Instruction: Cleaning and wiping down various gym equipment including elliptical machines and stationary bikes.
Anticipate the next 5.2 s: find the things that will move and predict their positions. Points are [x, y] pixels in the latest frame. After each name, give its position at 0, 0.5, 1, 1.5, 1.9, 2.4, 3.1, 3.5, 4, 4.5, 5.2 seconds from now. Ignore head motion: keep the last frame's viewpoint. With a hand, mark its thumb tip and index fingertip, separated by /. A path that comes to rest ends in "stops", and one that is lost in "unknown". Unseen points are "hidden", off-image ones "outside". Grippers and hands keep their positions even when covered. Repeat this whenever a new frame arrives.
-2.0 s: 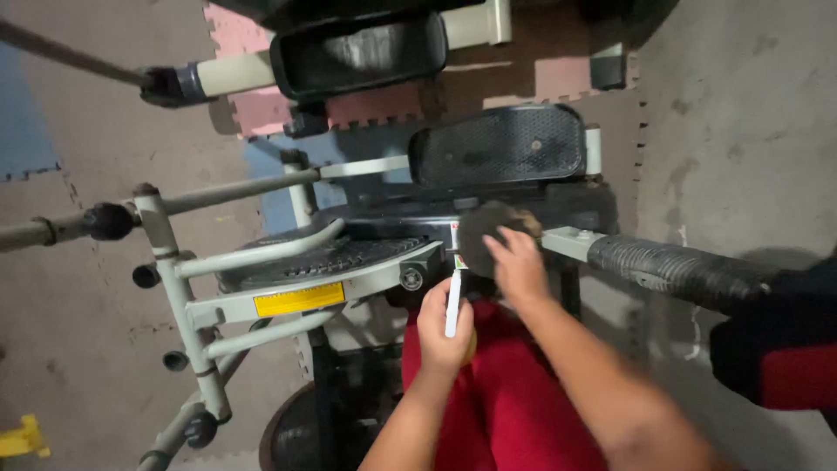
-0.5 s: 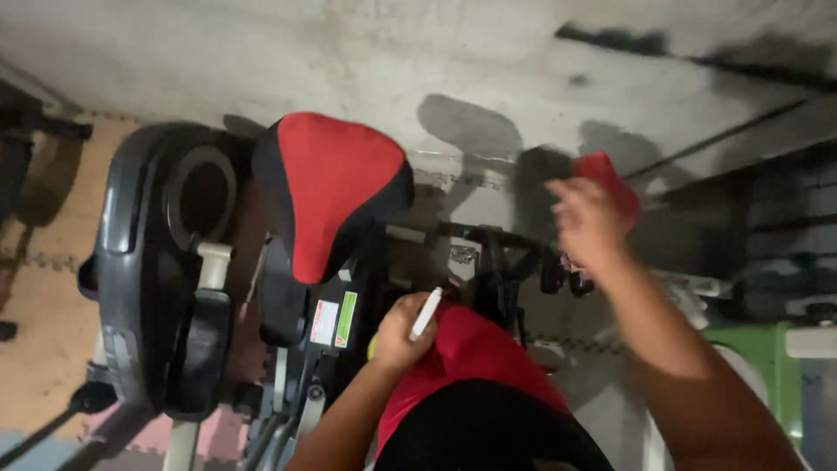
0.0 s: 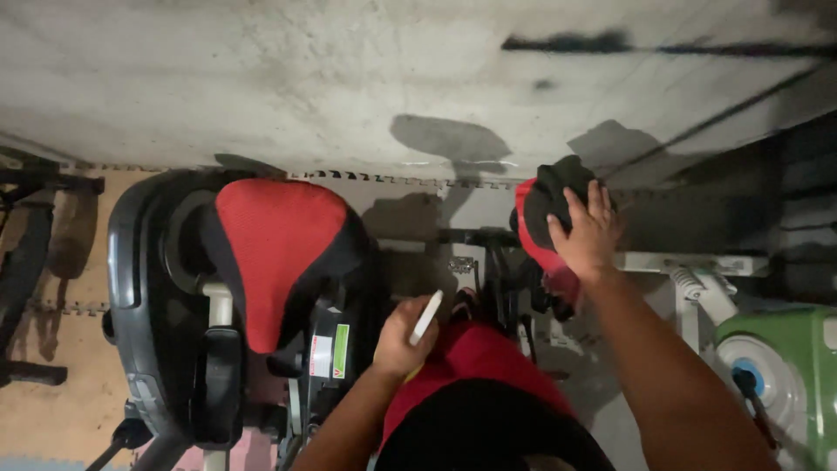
yellow spray bottle with white trigger head: [422, 322] [490, 274] [521, 249] [564, 235] [570, 235] [558, 206] [547, 208] [546, 211] [507, 224] [516, 240] [529, 251]
dark olive cleaning cloth: [560, 196] [556, 195] [569, 267] [600, 211] [591, 247] [607, 206] [592, 183] [592, 179] [585, 186] [594, 203] [560, 196]
left hand: [433, 325]/[433, 298] [502, 270]/[505, 247] [537, 243]/[539, 228] [582, 235]/[593, 206] [581, 238]/[593, 218] [568, 212]/[576, 191] [554, 217]/[554, 206] [548, 220]/[575, 203] [531, 244]/[541, 214] [543, 221]/[537, 207] [544, 217]/[533, 204]
right hand: [550, 221]/[565, 192] [546, 215]/[556, 189] [583, 293]/[577, 274] [571, 239]/[611, 209] [583, 276]/[596, 251] [567, 233]/[599, 206] [579, 201]/[590, 178] [583, 206]/[596, 186] [592, 192]/[596, 185] [598, 196]/[597, 192] [563, 198]/[547, 177]

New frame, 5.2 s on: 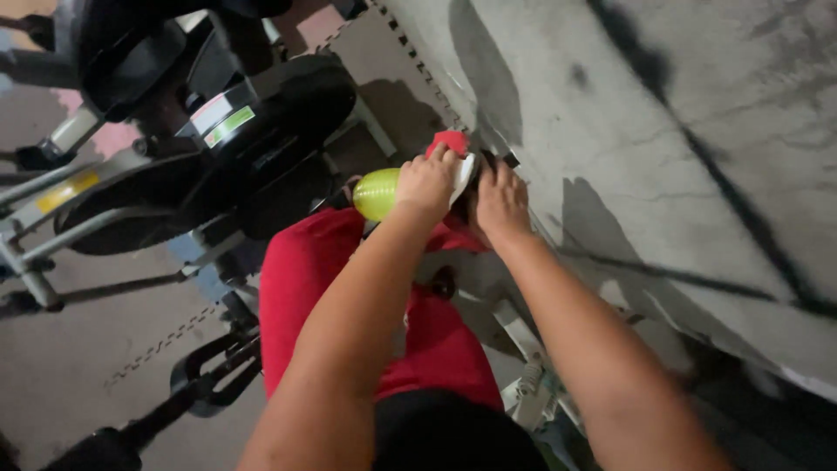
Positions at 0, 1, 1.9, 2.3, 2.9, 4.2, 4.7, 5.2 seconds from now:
yellow spray bottle with white trigger head: [405, 190] [414, 181] [336, 293] [312, 373] [294, 440] [349, 329] [355, 311] [359, 311]
dark olive cleaning cloth: [479, 181] [468, 146] [443, 148] [399, 225] [373, 251] [398, 263] [384, 264] [383, 254]
left hand: [446, 178]/[450, 159] [443, 183]/[442, 156] [353, 284]/[335, 249] [330, 364]/[306, 332] [305, 425]/[273, 406] [357, 332]/[351, 308] [362, 310]/[352, 292] [365, 313]/[355, 292]
right hand: [479, 185]/[486, 155] [475, 148]/[474, 129] [439, 147]/[443, 125] [364, 230]/[362, 216] [357, 277]/[348, 265] [389, 274]/[385, 250] [383, 274]/[380, 265] [382, 260]/[377, 253]

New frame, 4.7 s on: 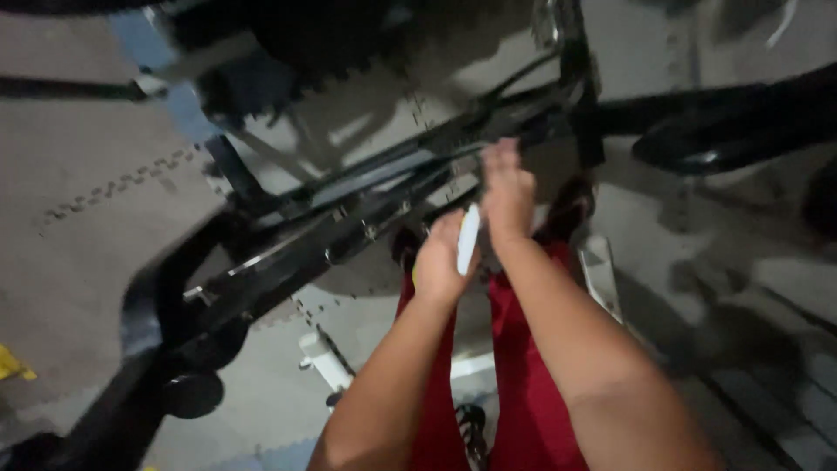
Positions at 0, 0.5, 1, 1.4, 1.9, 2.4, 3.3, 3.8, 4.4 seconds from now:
yellow spray bottle with white trigger head: [463, 246] [466, 245] [475, 251] [485, 258] [561, 308] [607, 291] [626, 309] [583, 305] [555, 335]
dark olive cleaning cloth: [498, 164] [513, 149] [507, 156] [558, 149] [684, 130] [714, 146] [628, 175] [593, 197] [526, 198]
left hand: [474, 246]/[464, 211] [477, 251]/[465, 211] [484, 255]/[473, 220] [494, 270]/[485, 228] [576, 316]/[565, 265] [630, 307]/[627, 250] [645, 308]/[661, 247] [597, 302]/[595, 253] [572, 329]/[547, 282]
right hand: [492, 179]/[491, 163] [508, 159]/[502, 143] [514, 162]/[501, 132] [559, 189]/[548, 145] [676, 211]/[674, 156] [710, 221]/[734, 152] [633, 210]/[673, 171] [600, 231]/[628, 182] [560, 204]/[550, 167]

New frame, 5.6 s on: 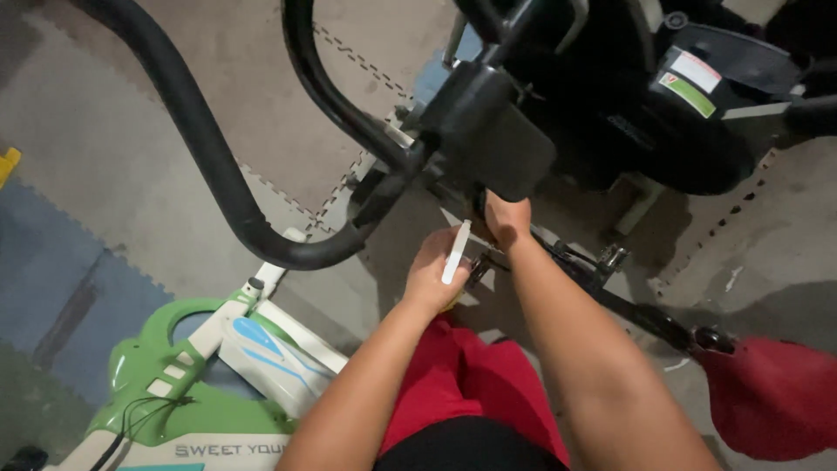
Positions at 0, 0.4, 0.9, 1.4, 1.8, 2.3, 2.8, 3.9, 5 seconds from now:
yellow spray bottle with white trigger head: [454, 262] [448, 260] [471, 268] [483, 267] [459, 239] [461, 237] [463, 238] [472, 233] [478, 233]
dark olive cleaning cloth: [487, 205] [485, 206] [522, 199] [549, 145] [537, 155] [541, 165] [540, 163] [540, 168] [518, 133]
left hand: [465, 260]/[461, 229] [454, 260]/[452, 229] [481, 263]/[470, 237] [496, 266]/[468, 224] [470, 227]/[438, 196] [470, 235]/[439, 212] [472, 232]/[440, 210] [478, 238]/[459, 200] [484, 242]/[457, 216]
right hand: [489, 178]/[497, 178] [487, 186]/[496, 182] [550, 159]/[548, 162] [525, 219]/[503, 172] [559, 229]/[523, 192] [564, 229]/[532, 195] [560, 231]/[527, 196] [552, 238]/[522, 202] [542, 171]/[516, 135]

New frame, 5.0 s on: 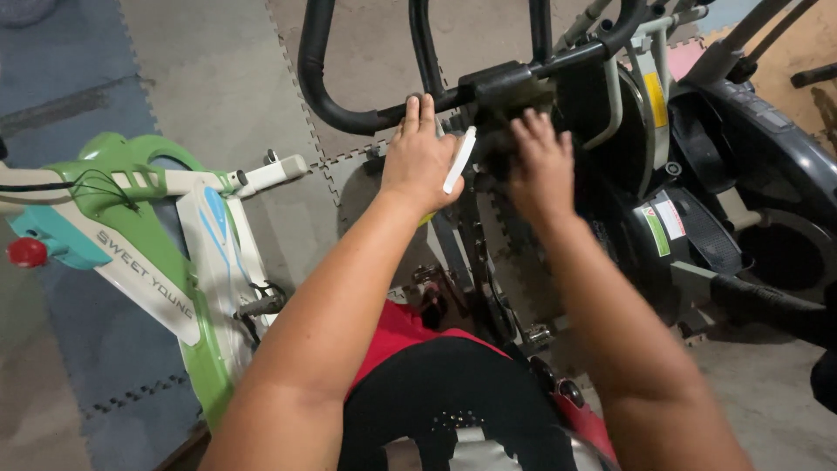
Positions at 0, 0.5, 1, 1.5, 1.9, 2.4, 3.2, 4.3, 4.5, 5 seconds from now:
yellow spray bottle with white trigger head: [452, 170] [450, 166] [452, 170] [447, 171] [445, 167] [444, 161] [445, 159] [440, 171] [440, 169] [419, 168]
dark olive cleaning cloth: [518, 122] [518, 122] [523, 137] [517, 167] [556, 148] [558, 141] [480, 70] [481, 58] [487, 68] [520, 141]
left hand: [453, 178]/[446, 149] [452, 172]/[445, 144] [453, 173]/[448, 143] [451, 173]/[445, 141] [450, 169]/[442, 145] [448, 168]/[443, 137] [446, 169]/[438, 144] [448, 172]/[438, 142] [452, 163]/[443, 146] [435, 165]/[424, 122]
right hand: [519, 161]/[516, 121] [533, 145]/[535, 112] [494, 176]/[486, 137] [512, 219]/[493, 193] [560, 149]/[570, 119] [570, 151]/[574, 133] [458, 74]/[475, 69] [455, 86]/[462, 67] [487, 133]/[477, 101] [528, 177]/[530, 154]

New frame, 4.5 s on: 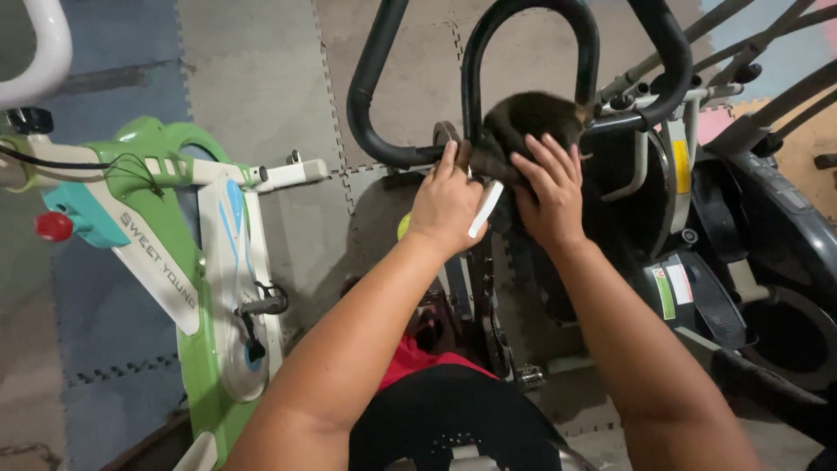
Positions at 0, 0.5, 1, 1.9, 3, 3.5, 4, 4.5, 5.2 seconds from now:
yellow spray bottle with white trigger head: [468, 215] [449, 212] [358, 205] [364, 197] [368, 199] [366, 200] [381, 200] [388, 202] [315, 249]
dark olive cleaning cloth: [530, 128] [550, 200] [473, 126] [433, 146] [426, 147] [426, 178] [481, 108] [465, 144] [376, 140]
left hand: [482, 211]/[474, 193] [465, 212]/[461, 169] [368, 206]/[375, 179] [361, 206]/[374, 175] [367, 206]/[380, 173] [369, 201]/[376, 174] [383, 204]/[388, 177] [390, 204]/[392, 181] [329, 237]/[323, 208]
right hand: [520, 188]/[515, 158] [553, 235]/[558, 214] [460, 175]/[477, 128] [428, 185]/[440, 135] [395, 182]/[411, 138] [404, 201]/[418, 153] [463, 152]/[501, 103] [479, 188]/[476, 143] [379, 173]/[348, 141]

